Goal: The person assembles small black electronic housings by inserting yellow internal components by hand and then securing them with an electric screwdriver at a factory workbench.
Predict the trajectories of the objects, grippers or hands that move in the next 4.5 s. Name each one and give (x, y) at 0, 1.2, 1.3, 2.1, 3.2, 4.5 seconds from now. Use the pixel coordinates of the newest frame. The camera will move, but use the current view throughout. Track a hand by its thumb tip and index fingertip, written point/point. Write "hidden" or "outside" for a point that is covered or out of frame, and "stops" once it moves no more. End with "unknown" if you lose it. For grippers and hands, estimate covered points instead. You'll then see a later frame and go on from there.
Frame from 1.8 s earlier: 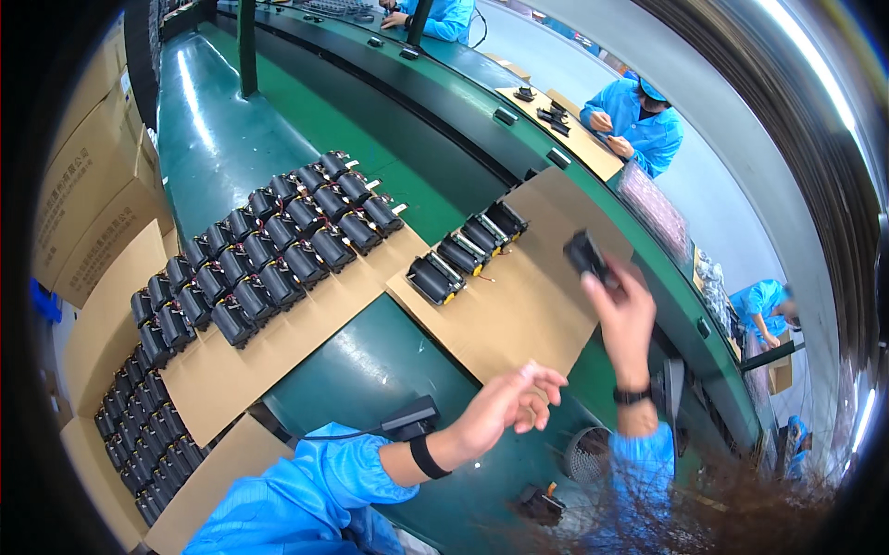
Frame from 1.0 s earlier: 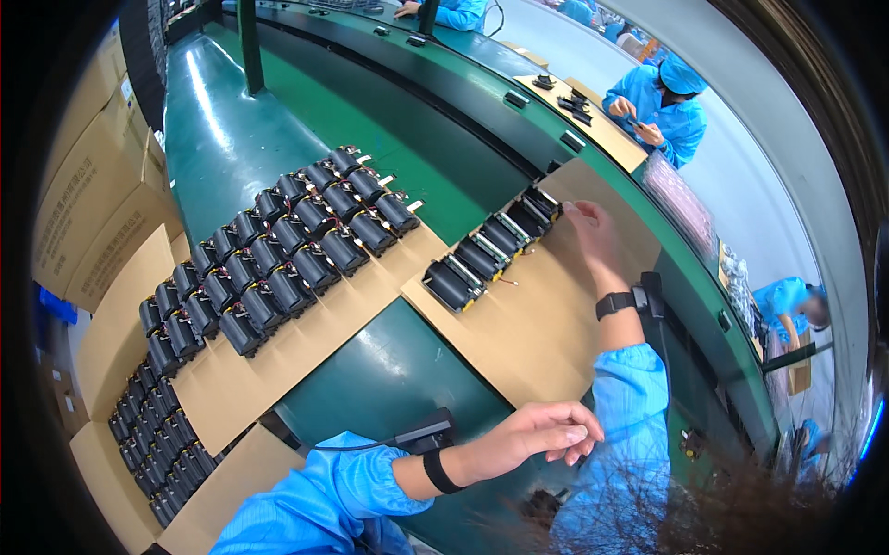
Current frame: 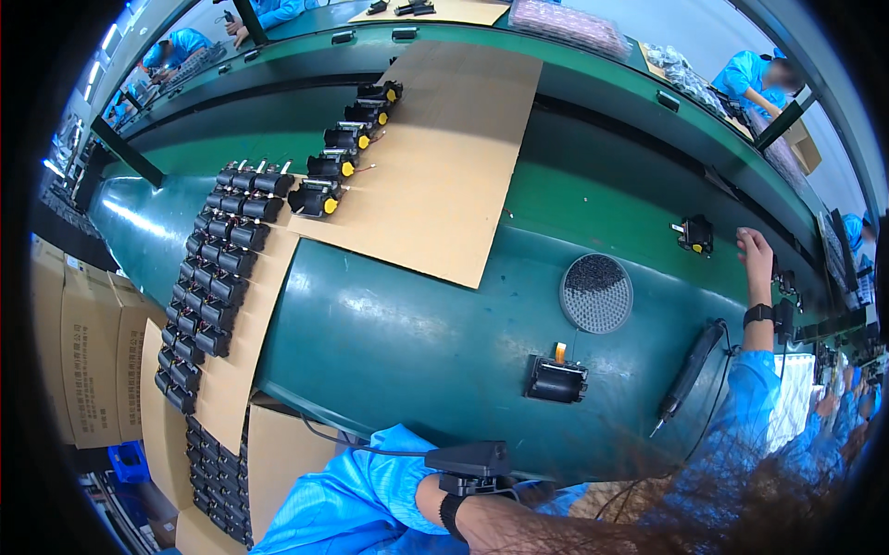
black housing with yellow gear: (697, 234) (686, 228) (683, 228) (580, 302) (564, 288) (580, 345)
small component with orange ribbon cable: (682, 233) (682, 233) (682, 233) (656, 217) (585, 313) (580, 328)
left hand: outside (631, 449)/(628, 448) (623, 423)/(618, 428) (550, 305)/(573, 287) (543, 297)/(559, 263) (554, 326)/(568, 327)
right hand: (742, 226)/(738, 226) (695, 221)/(706, 220) (688, 221)/(699, 220) (649, 219)/(658, 213) (593, 315)/(598, 284) (567, 340)/(578, 308)

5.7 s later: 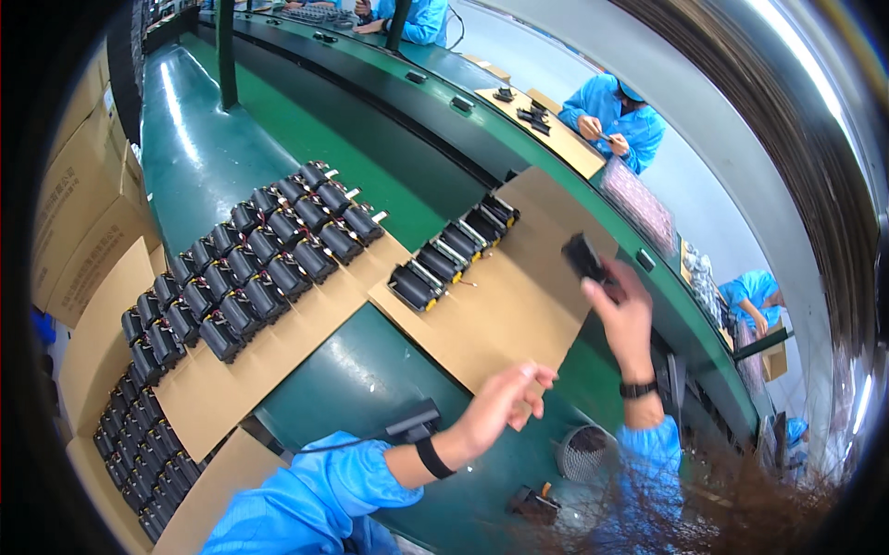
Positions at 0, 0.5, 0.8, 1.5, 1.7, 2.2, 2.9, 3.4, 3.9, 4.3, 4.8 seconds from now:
black housing with yellow gear: (585, 259) (517, 197) stops
black housing with yellow gear: hidden hidden hidden (679, 434) (675, 433) (610, 479) (581, 468) (579, 467) (587, 466) (585, 473) (582, 476)
small component with orange ribbon cable: (721, 455) (721, 455) (721, 455) (721, 455) (721, 455) (721, 455) (657, 423) (663, 421) (605, 489) (601, 479) (603, 479)
left hand: (525, 363)/(549, 373) (566, 420)/(568, 433) (563, 433)/(565, 446) (556, 483)/(550, 491) (552, 487)/(545, 492) (563, 454)/(572, 461) (553, 456)/(565, 448) (550, 462)/(567, 440) (560, 461)/(574, 444) (561, 488)/(580, 447) (558, 497)/(585, 455)
right hand: (585, 286)/(600, 259) (530, 200)/(533, 195) (574, 250)/(571, 248) (690, 425)/(698, 423) (665, 435)/(683, 428) (592, 496)/(607, 455) (661, 424)/(661, 424) (660, 419)/(671, 407) (586, 484)/(606, 468) (577, 482)/(596, 472) (572, 483)/(592, 475)

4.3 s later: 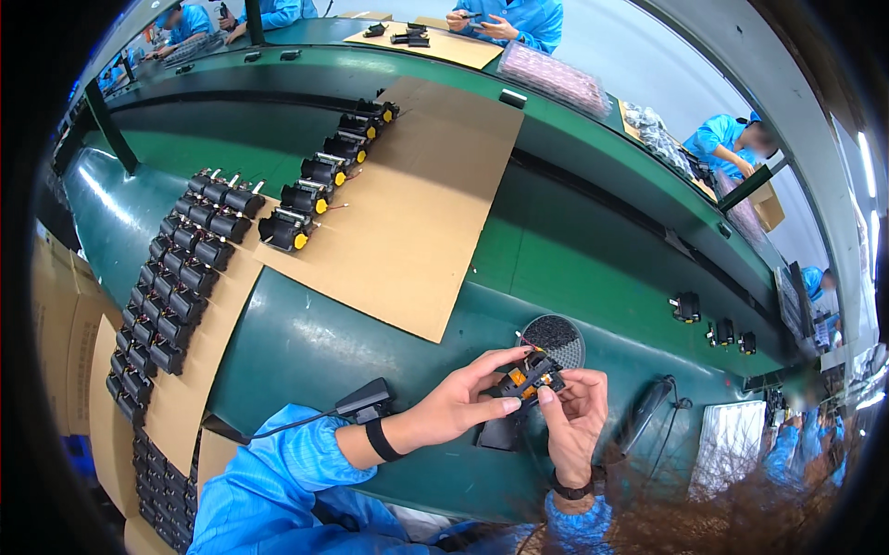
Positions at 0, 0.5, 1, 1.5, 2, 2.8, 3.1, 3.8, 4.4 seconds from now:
black housing with yellow gear: (528, 377) (527, 382) (533, 407) (542, 402) (495, 353) (412, 86) (397, 93) stops
left hand: (517, 403)/(528, 345) (518, 415)/(532, 354) (508, 388)/(522, 389) (520, 409)/(536, 384) (523, 361)/(538, 365) (504, 335)/(515, 339) (515, 339)/(529, 328) (502, 341)/(526, 333) (513, 396)/(516, 400)
right hand: (539, 390)/(562, 372) (537, 392)/(561, 376) (520, 399)/(536, 367) (545, 402)/(566, 355) (556, 404)/(552, 359) (428, 88)/(449, 78) (413, 94)/(435, 83) (425, 87)/(438, 89) (605, 353)/(607, 325)

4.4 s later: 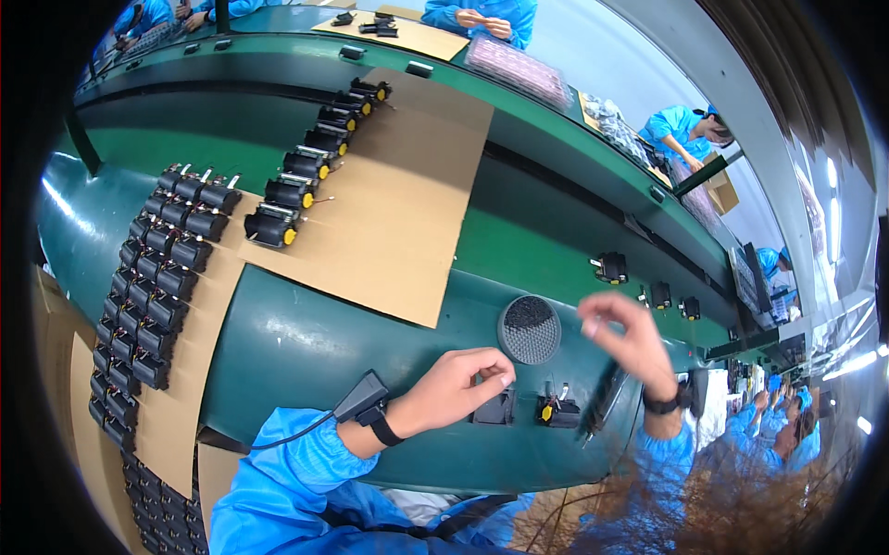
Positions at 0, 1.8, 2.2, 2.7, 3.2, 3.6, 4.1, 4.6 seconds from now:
black housing with yellow gear: (558, 411) (564, 439) (549, 409) (517, 413) (508, 419) (504, 420) (508, 410) (507, 410)
left hand: (506, 374)/(508, 378) (539, 401)/(545, 427) (527, 399)/(532, 382) (513, 403)/(491, 400) (499, 401)/(485, 390) (499, 384)/(489, 378) (493, 377)/(487, 371) (495, 376)/(490, 368)
right hand: (585, 330)/(585, 305) (560, 473)/(553, 406) (576, 450)/(598, 387) (521, 420)/(528, 394) (508, 435)/(513, 400) (504, 443)/(511, 405) (508, 427)/(515, 397) (517, 430)/(526, 388)

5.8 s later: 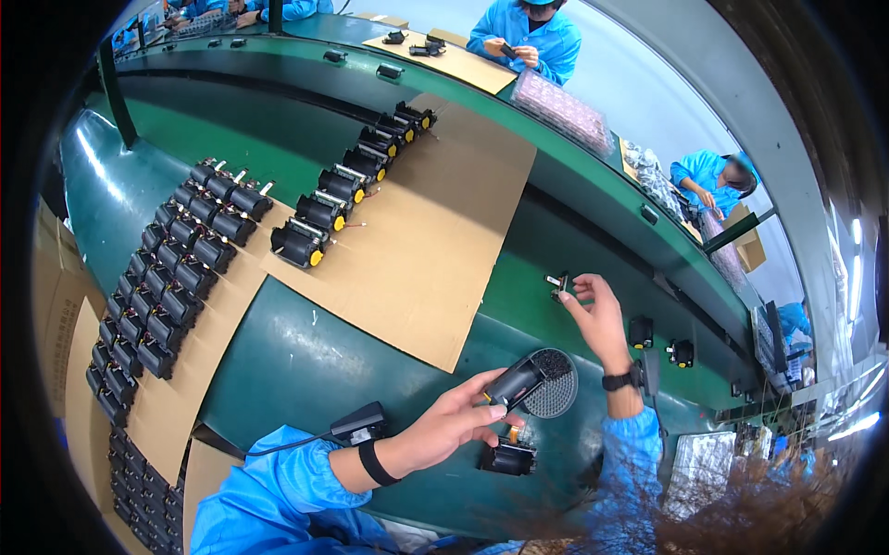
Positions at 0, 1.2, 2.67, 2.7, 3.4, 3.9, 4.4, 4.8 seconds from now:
black housing with yellow gear: (514, 386) (495, 401) (521, 411) (521, 411) (520, 414) (526, 437) (519, 431) (535, 341)
small component with orange ribbon cable: (560, 284) (574, 295) (533, 427) (534, 427) (529, 404) (535, 423) (523, 410) hidden
left hand: (500, 405)/(514, 370) (469, 368)/(508, 377) (498, 432)/(508, 389) (498, 435)/(508, 389) (503, 434)/(510, 393) (497, 426)/(512, 417) (499, 417)/(507, 406) (432, 350)/(483, 355)
right hand: (564, 295)/(578, 280) (577, 295)/(581, 274) (531, 428)/(551, 409) (530, 428)/(549, 409) (516, 430)/(549, 400) (505, 430)/(522, 401) (512, 441)/(554, 388) (534, 366)/(559, 312)

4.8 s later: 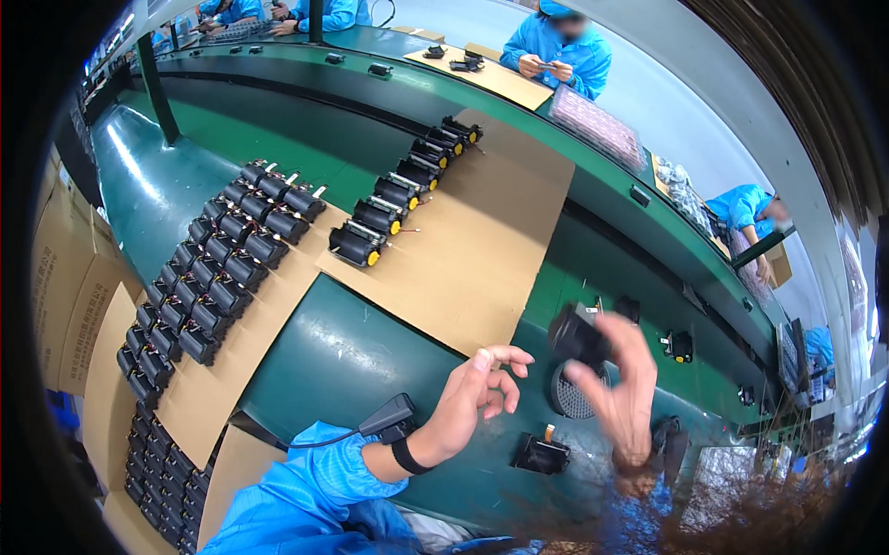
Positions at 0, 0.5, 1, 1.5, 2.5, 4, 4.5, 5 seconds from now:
black housing with yellow gear: (579, 339) (505, 121) (473, 122) stops
black housing with yellow gear: (626, 311) (626, 311) (626, 311) (626, 311) (522, 396) (543, 392) (543, 405) (550, 417)
small component with orange ribbon cable: (597, 307) (597, 307) (597, 307) (597, 307) (562, 293) (569, 412) (566, 394) (577, 408)
left hand: (483, 347)/(527, 356) (526, 391)/(540, 401) (520, 390)/(536, 399) (527, 400)/(539, 410) (523, 370)/(543, 379) (551, 411)/(560, 362) (549, 410)/(556, 393) (554, 421)/(563, 407)
right hand: (574, 366)/(599, 316) (508, 127)/(527, 126) (491, 115)/(500, 119) (615, 275)/(621, 249) (558, 299)/(566, 285) (566, 411)/(585, 394) (567, 419)/(602, 386) (569, 418)/(609, 378)

